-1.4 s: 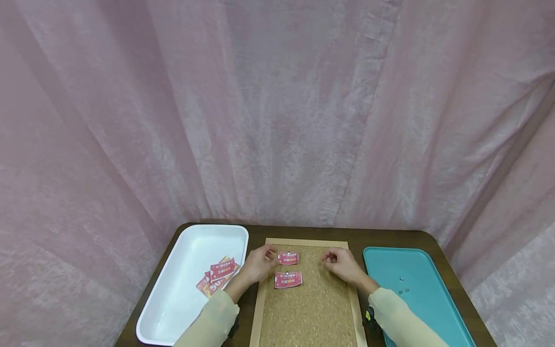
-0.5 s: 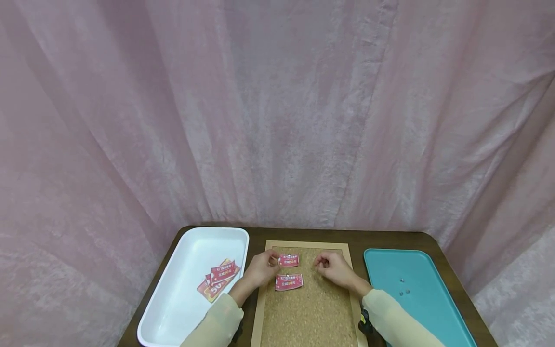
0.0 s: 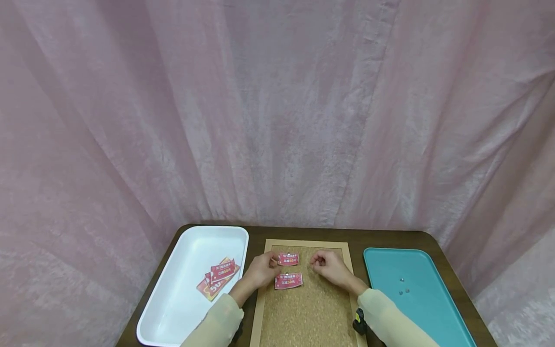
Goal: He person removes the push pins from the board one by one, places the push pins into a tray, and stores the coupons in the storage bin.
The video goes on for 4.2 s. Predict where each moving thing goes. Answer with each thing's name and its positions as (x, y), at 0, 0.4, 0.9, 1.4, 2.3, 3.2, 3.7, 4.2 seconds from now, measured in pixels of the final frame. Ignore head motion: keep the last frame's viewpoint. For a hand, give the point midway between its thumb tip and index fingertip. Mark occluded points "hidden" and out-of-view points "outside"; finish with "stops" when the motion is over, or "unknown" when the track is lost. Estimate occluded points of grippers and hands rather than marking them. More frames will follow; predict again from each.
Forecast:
left hand: (278, 264) (278, 265) (279, 270) (279, 272) (279, 275) stops
right hand: (309, 265) (306, 264) (300, 267) (297, 268) (287, 270) stops

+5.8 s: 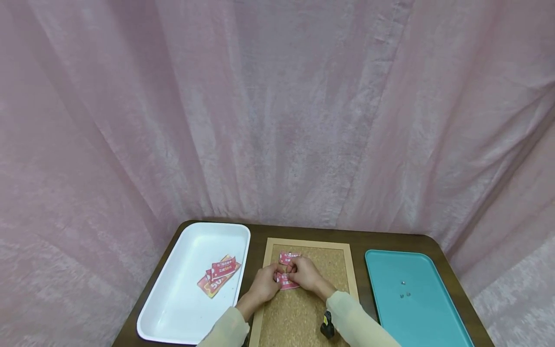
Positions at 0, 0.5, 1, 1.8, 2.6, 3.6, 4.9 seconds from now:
pink coupon: (286, 282) (286, 282) (287, 282) (287, 281) (289, 279) (282, 266) (263, 264)
silver push pin: (287, 276) (287, 275) (288, 275) (289, 273) (293, 271) (307, 264) (326, 265)
left hand: (279, 278) (278, 278) (279, 278) (279, 277) (280, 272) (272, 259) (253, 258)
right hand: (286, 274) (286, 274) (286, 273) (286, 273) (291, 270) (306, 264) (325, 265)

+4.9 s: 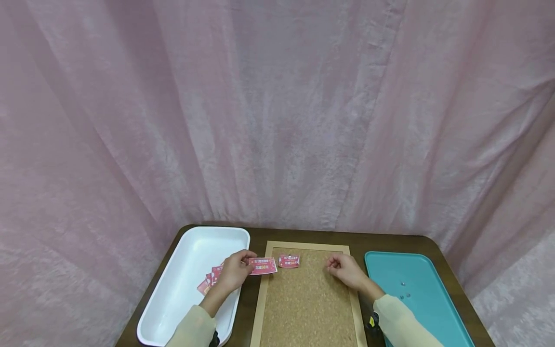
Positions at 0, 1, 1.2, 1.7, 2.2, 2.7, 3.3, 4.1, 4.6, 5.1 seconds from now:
pink coupon: (263, 266) (252, 265) (251, 264) (248, 264) (245, 265) (239, 264) (230, 266) (226, 272) (226, 273) (228, 276)
silver push pin: (326, 267) (340, 267) (342, 267) (350, 270) (355, 271) (363, 273) (371, 276) (382, 283) (386, 285) (386, 287)
left hand: (253, 261) (241, 260) (240, 258) (238, 258) (234, 258) (227, 258) (220, 262) (216, 266) stops
right hand: (325, 267) (338, 266) (341, 266) (347, 270) (351, 271) (359, 273) (366, 276) (379, 281) (383, 283) (383, 285)

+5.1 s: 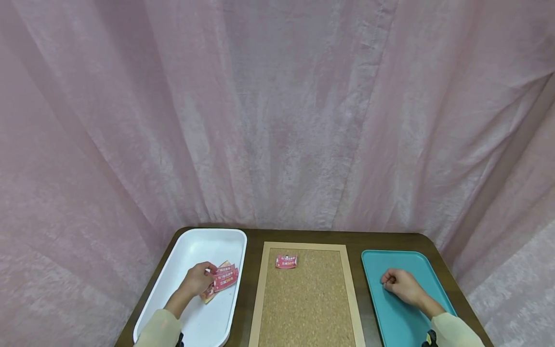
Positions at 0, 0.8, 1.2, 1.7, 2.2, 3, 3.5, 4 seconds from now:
left hand: (213, 273) (214, 265) (220, 259) (226, 252) (232, 247) (245, 244) (253, 245) (256, 246)
right hand: (380, 284) (375, 278) (366, 271) (361, 267) (353, 264) (343, 260) (338, 258) (332, 257)

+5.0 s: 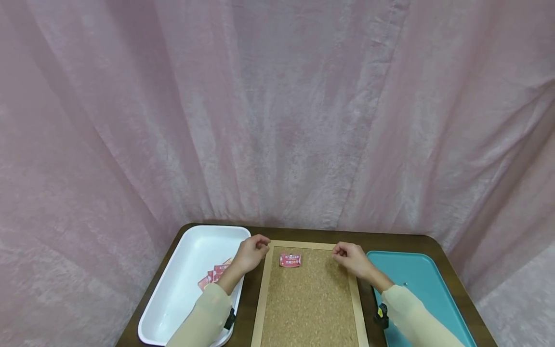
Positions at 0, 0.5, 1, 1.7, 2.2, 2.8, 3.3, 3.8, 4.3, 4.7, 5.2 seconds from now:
left hand: (267, 244) (269, 244) (272, 245) (278, 245) (279, 247) (277, 247) (277, 247) (276, 249) (278, 251) stops
right hand: (329, 255) (326, 255) (321, 257) (314, 257) (310, 253) (307, 251) (304, 250) (301, 248) (298, 249) stops

